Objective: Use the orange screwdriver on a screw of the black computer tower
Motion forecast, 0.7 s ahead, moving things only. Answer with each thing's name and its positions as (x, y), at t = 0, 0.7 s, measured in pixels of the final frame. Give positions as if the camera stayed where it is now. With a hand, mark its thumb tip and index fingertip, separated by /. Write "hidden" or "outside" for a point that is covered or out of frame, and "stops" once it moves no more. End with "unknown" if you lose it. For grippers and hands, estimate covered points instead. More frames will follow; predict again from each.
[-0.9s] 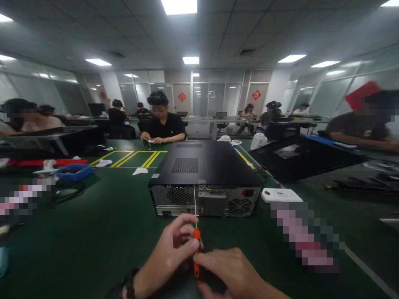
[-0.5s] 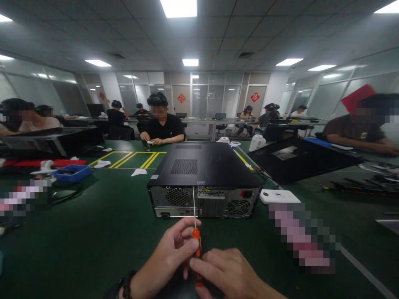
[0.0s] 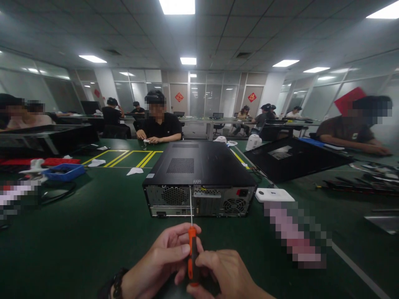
right hand: (193, 290)/(197, 265) (192, 286)/(183, 273)

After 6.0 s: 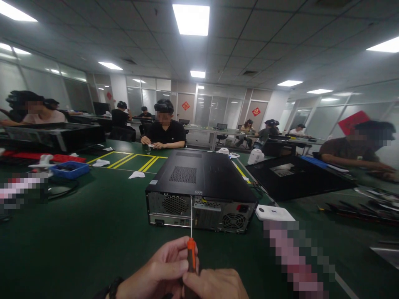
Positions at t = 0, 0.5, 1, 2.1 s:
left hand: (191, 264)/(197, 257) (192, 264)/(200, 256) (189, 264)/(201, 259) (188, 255)/(196, 260)

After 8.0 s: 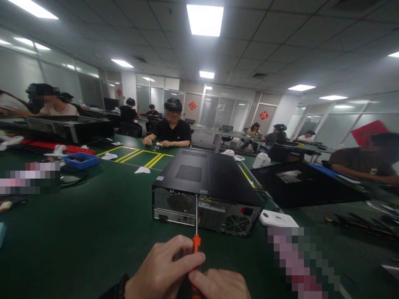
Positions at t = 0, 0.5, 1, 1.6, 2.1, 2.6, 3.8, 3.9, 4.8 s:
left hand: (189, 265)/(202, 256) (189, 261)/(199, 261) (184, 261)/(195, 246) (184, 225)/(185, 227) (188, 217)/(199, 242) (188, 235)/(201, 243) (189, 238)/(199, 239) stops

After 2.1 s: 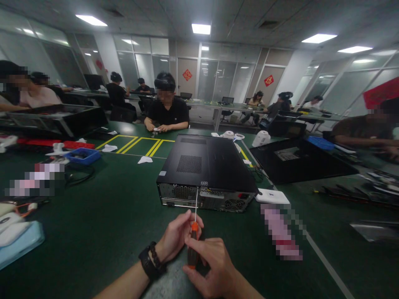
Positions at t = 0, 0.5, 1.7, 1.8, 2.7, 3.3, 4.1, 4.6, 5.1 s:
left hand: (191, 209)/(202, 227) (193, 226)/(204, 229) (193, 229)/(203, 226) (194, 228)/(201, 225) (195, 230)/(202, 225) (195, 232)/(205, 226) (196, 227)/(203, 222) stops
right hand: (188, 270)/(186, 243) (189, 268)/(186, 248) (198, 270)/(188, 252) (199, 270)/(190, 251) (194, 273)/(193, 246) (199, 274)/(193, 253) (196, 275)/(190, 250) (200, 271)/(193, 249) (200, 273)/(193, 249)

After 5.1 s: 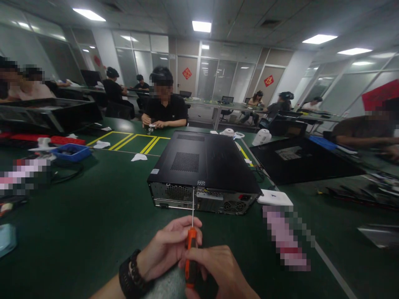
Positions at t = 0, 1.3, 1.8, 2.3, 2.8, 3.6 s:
left hand: (188, 233)/(199, 226) (193, 232)/(199, 229) (190, 236)/(199, 226) (192, 234)/(200, 220) (189, 241)/(201, 231) (194, 240)/(197, 231)

